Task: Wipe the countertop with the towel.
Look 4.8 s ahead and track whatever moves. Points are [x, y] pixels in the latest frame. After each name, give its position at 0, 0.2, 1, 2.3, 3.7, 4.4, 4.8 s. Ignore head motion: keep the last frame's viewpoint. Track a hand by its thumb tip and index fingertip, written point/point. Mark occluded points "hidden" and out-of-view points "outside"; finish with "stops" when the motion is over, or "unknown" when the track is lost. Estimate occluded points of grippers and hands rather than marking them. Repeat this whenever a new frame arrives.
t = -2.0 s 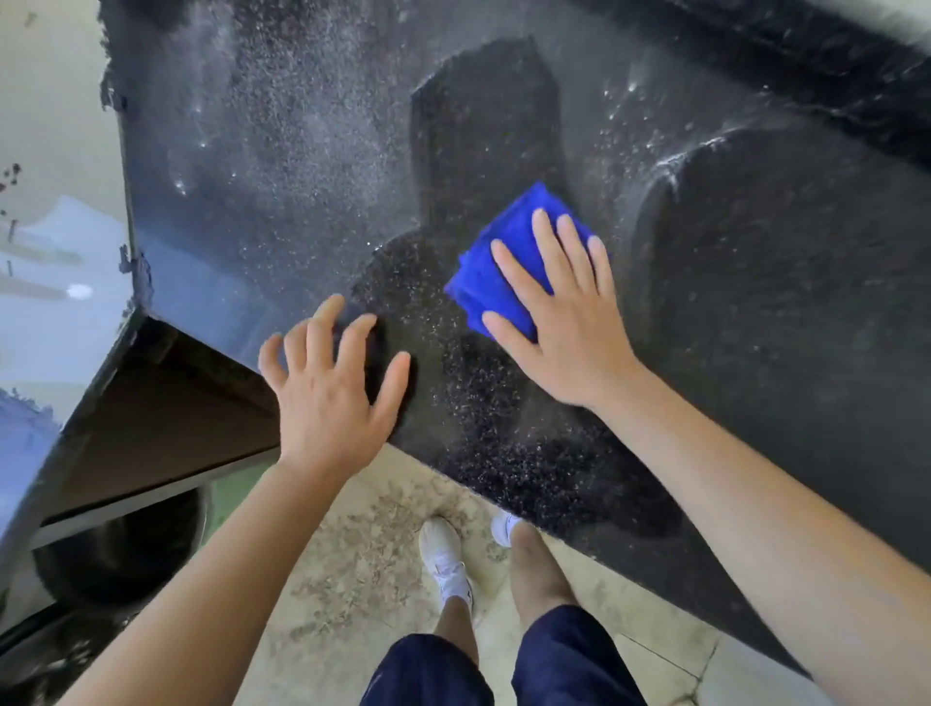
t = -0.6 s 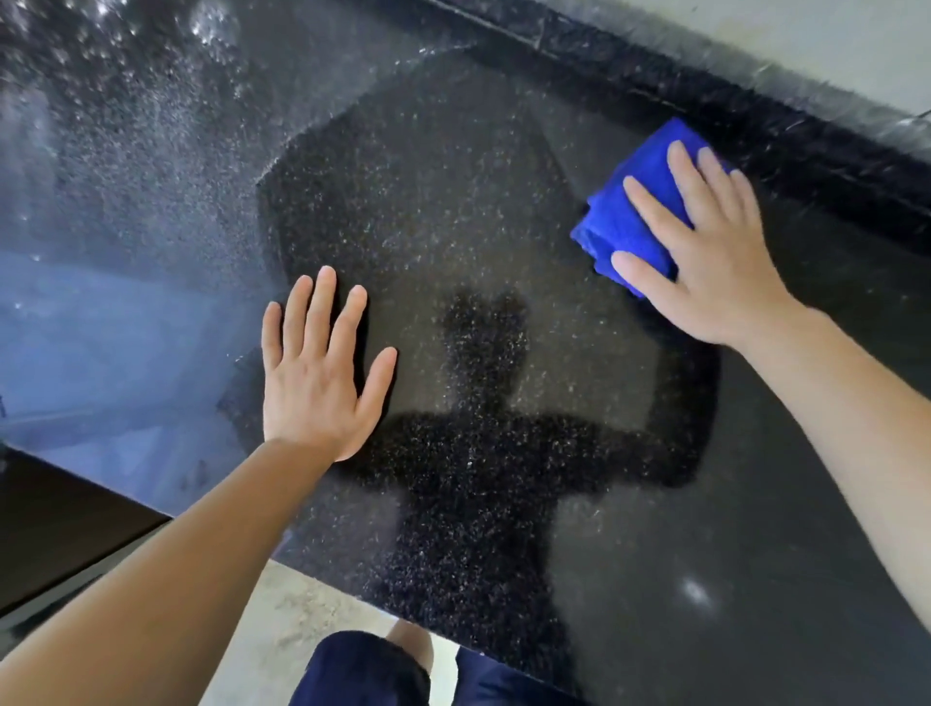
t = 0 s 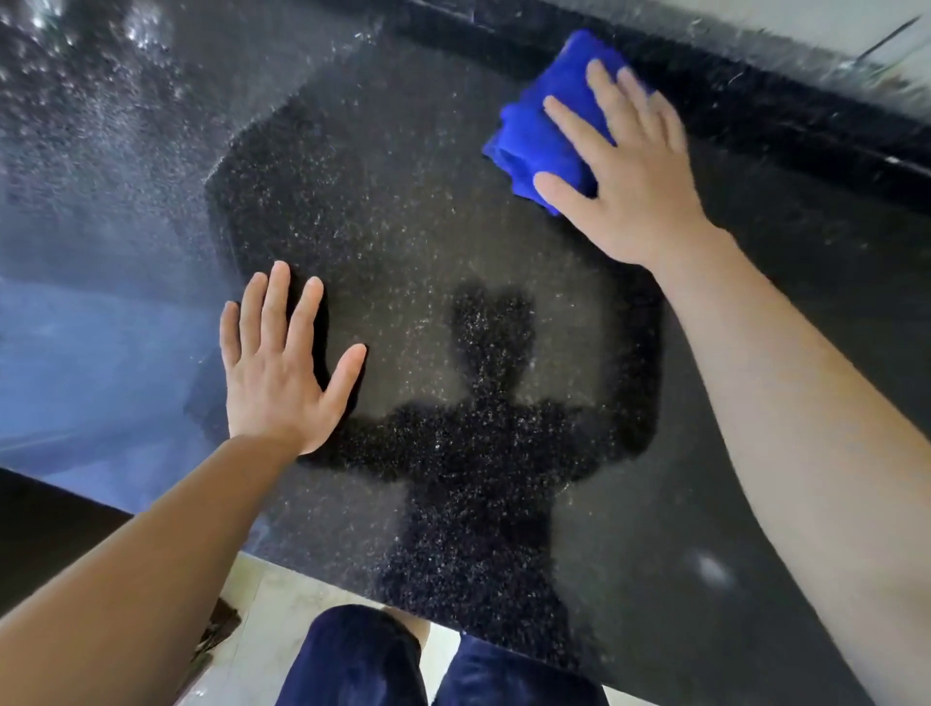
blue towel: [564, 124] [763, 176] [493, 235] [230, 391] [173, 462] [208, 395] [129, 333]
left hand: [350, 344]/[304, 281] [352, 342]/[306, 280] [357, 344]/[313, 282] [78, 344]/[75, 307] outside outside outside
right hand: [544, 181]/[557, 108] [700, 212]/[761, 158] [459, 287]/[489, 205] [188, 429]/[233, 365] [147, 519]/[169, 442] [197, 447]/[218, 372] [113, 382]/[126, 311]

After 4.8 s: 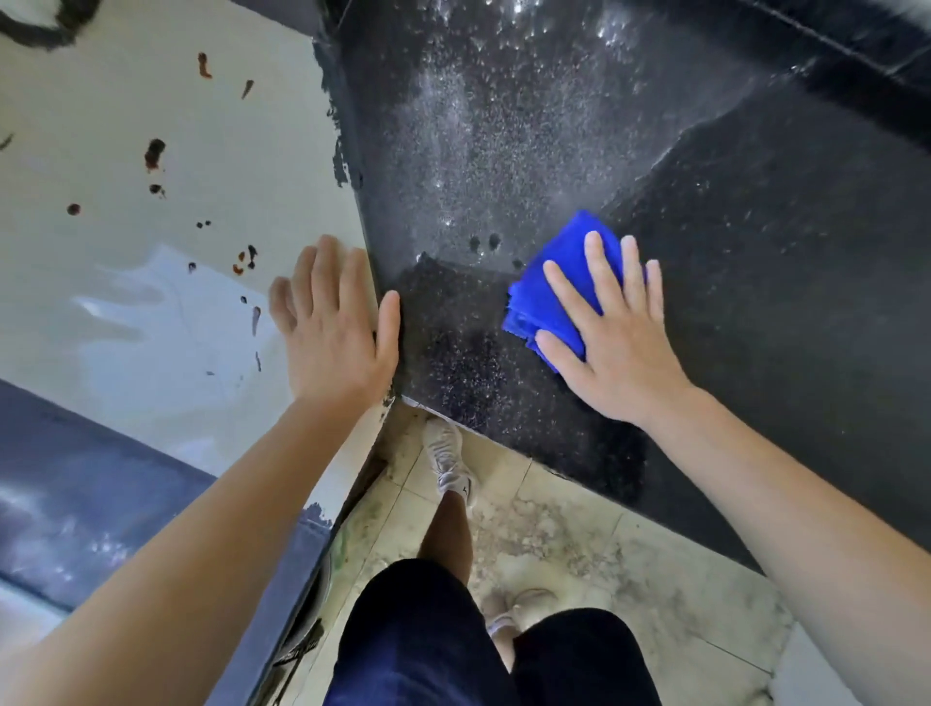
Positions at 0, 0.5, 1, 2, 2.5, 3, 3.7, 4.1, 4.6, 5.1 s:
blue towel: [570, 288] [395, 173] [473, 254] [629, 247] [381, 20] [636, 248] [609, 199] [781, 100] [693, 93] outside
left hand: [384, 295]/[351, 256] [384, 292]/[345, 254] [389, 291]/[347, 254] [448, 191]/[384, 144] [443, 192]/[380, 142] [443, 194]/[383, 147] [482, 160]/[432, 98] [489, 136]/[437, 81] [488, 139]/[436, 83] [486, 140]/[431, 88]
right hand: [546, 332]/[556, 268] [393, 230]/[386, 166] [455, 309]/[454, 243] [604, 299]/[611, 237] [367, 75]/[371, 14] [617, 294]/[633, 241] [578, 242]/[607, 191] [743, 119]/[798, 88] [668, 135]/[693, 88] outside

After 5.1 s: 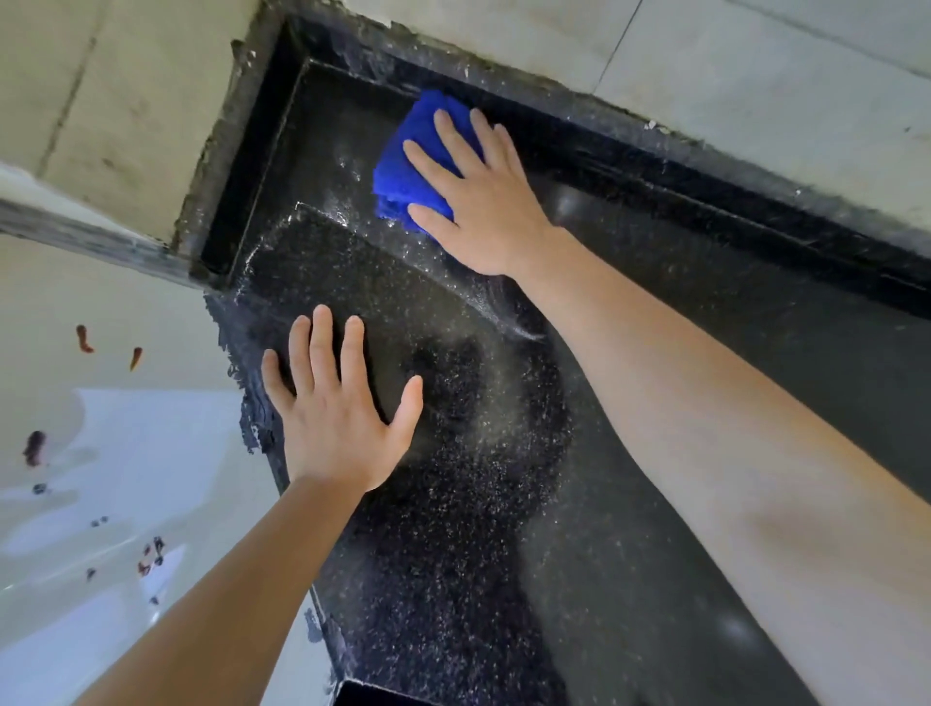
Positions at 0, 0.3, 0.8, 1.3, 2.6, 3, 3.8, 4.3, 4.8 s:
blue towel: [433, 160] [591, 247] [416, 226] [439, 231] [610, 219] [794, 309] [480, 303] [370, 173] [269, 325]
left hand: [407, 376]/[343, 323] [408, 377]/[347, 324] [410, 375]/[348, 325] [412, 376]/[347, 322] [413, 375]/[343, 318] [417, 376]/[347, 318] [342, 416]/[282, 362] [302, 444]/[226, 377] [300, 442]/[226, 379]
right hand: [417, 204]/[417, 143] [575, 292]/[590, 237] [401, 279]/[395, 217] [440, 286]/[428, 224] [567, 247]/[603, 202] [746, 326]/[795, 291] [468, 358]/[481, 291] [328, 207]/[366, 146] [269, 371]/[254, 309]

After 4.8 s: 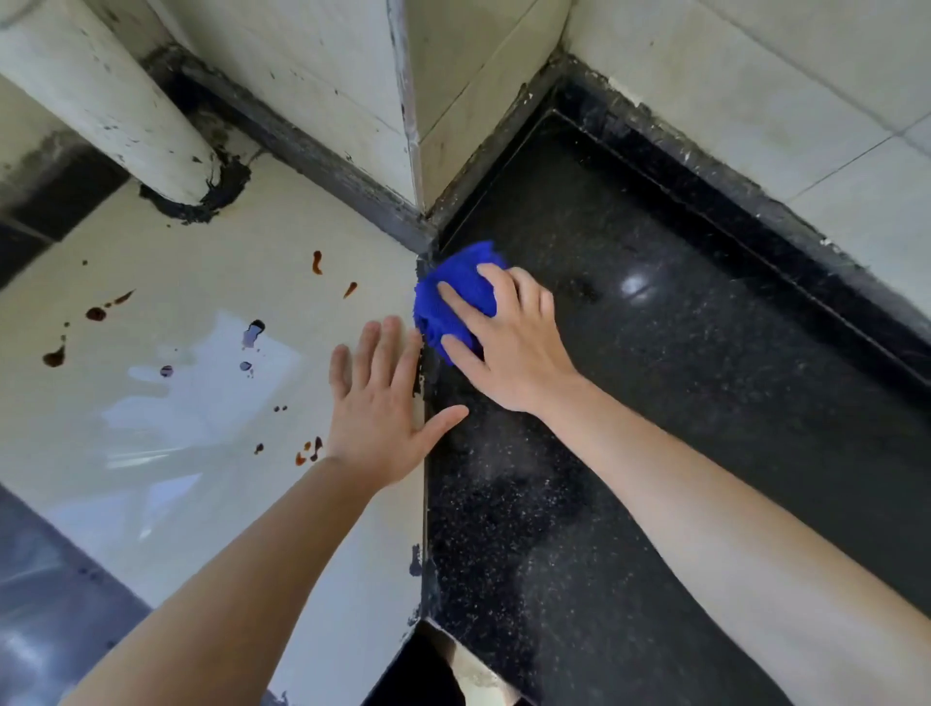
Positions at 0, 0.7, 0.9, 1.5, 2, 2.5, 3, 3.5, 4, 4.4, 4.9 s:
blue towel: [464, 298] [482, 286] [492, 346] [509, 589] [474, 476] [587, 634] [344, 590] [305, 573] [299, 396] [243, 531] [279, 338]
left hand: [459, 400]/[410, 330] [462, 400]/[412, 325] [454, 404]/[414, 335] [386, 597]/[341, 533] [386, 597]/[338, 533] [390, 593]/[349, 530] outside/[161, 683] [190, 649]/[146, 585] [187, 654]/[152, 585] [165, 639]/[140, 586] [153, 573]/[95, 533]
right hand: [453, 334]/[453, 282] [474, 322]/[472, 273] [489, 381]/[482, 326] [522, 652]/[494, 581] [464, 527]/[462, 458] [585, 692]/[573, 610] [322, 631]/[333, 557] [284, 621]/[298, 538] [266, 433]/[292, 364] [245, 589]/[228, 518] [270, 382]/[273, 319]

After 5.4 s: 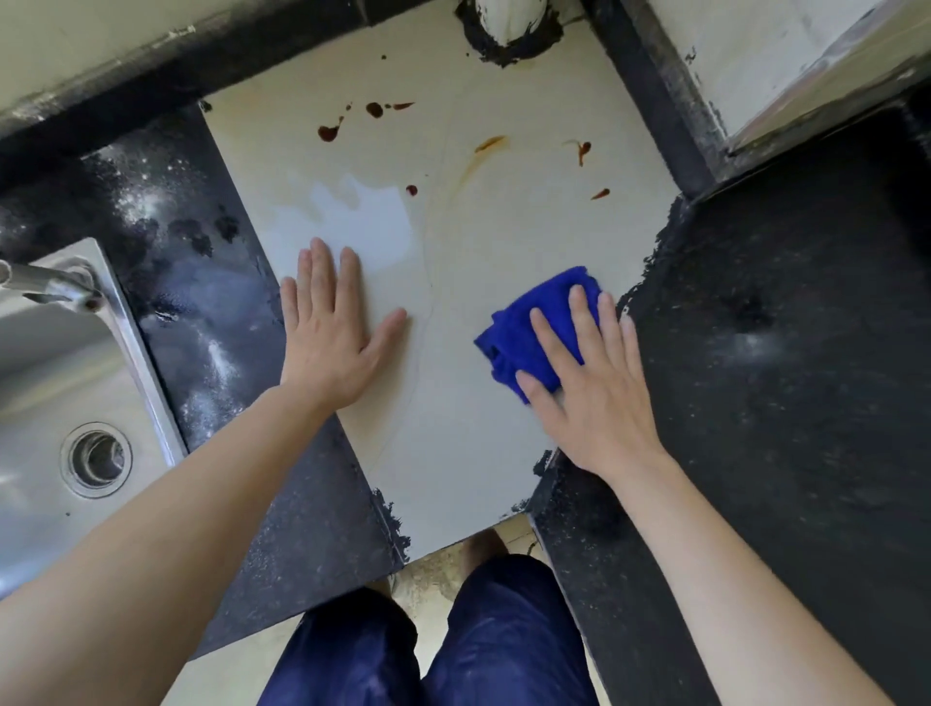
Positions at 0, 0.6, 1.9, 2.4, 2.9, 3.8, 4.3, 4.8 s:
blue towel: [541, 332] [498, 136] [490, 137] [597, 253] [432, 483] [459, 413] [463, 136] [431, 228]
left hand: [399, 309]/[341, 249] [415, 315]/[344, 248] [426, 324]/[344, 248] [414, 315]/[350, 246] [325, 354]/[297, 309] [313, 313]/[265, 242] [355, 308]/[283, 220] [352, 302]/[282, 219]
right hand: [529, 372]/[546, 312] [477, 174]/[497, 119] [469, 172]/[486, 117] [581, 285]/[602, 224] [420, 533]/[425, 469] [454, 462]/[456, 395] [441, 170]/[462, 112] [431, 269]/[431, 208]

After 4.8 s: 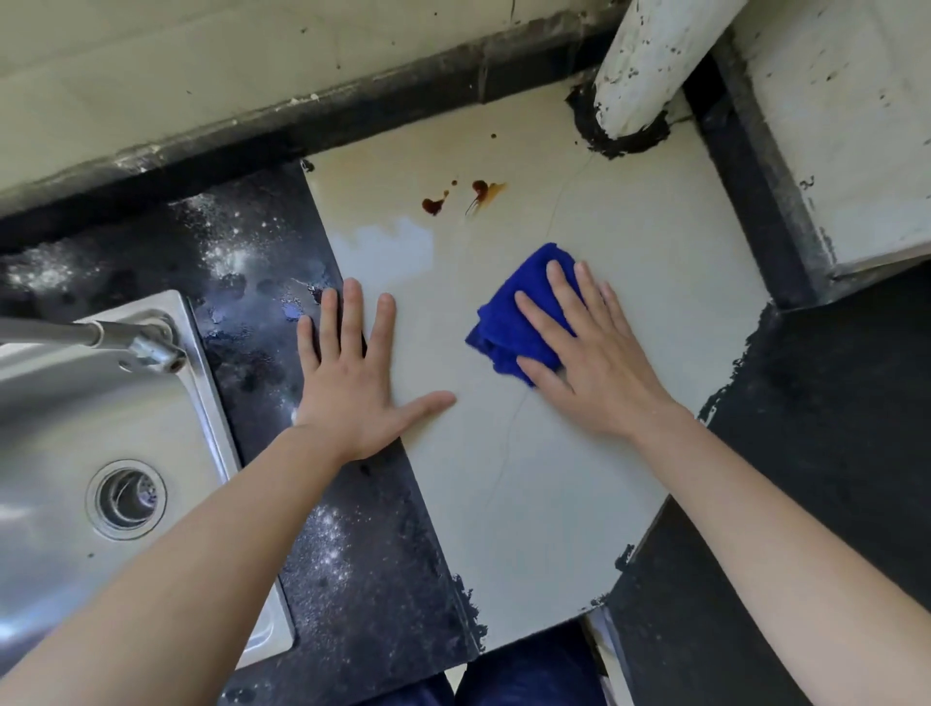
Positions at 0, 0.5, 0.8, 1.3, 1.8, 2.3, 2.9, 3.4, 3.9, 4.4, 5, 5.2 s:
blue towel: [528, 313] [457, 181] [530, 198] [471, 213] [419, 192] [535, 223] [463, 234] [376, 170] [338, 178] [513, 300] [548, 315] [465, 213]
left hand: [450, 386]/[378, 290] [446, 389]/[375, 290] [446, 387]/[376, 290] [446, 388]/[376, 290] [446, 388]/[374, 289] [451, 397]/[375, 289] [433, 399]/[371, 292] [408, 428]/[344, 313] [407, 429]/[346, 316] [409, 431]/[344, 315] [424, 469]/[360, 330] [424, 467]/[361, 329]
right hand: [526, 354]/[528, 292] [449, 226]/[459, 168] [523, 232]/[541, 172] [466, 252]/[470, 191] [408, 230]/[414, 169] [514, 253]/[534, 197] [452, 269]/[466, 205] [353, 209]/[369, 149] [316, 208]/[328, 152] [489, 330]/[510, 273] [528, 345]/[549, 287] [440, 243]/[461, 188]

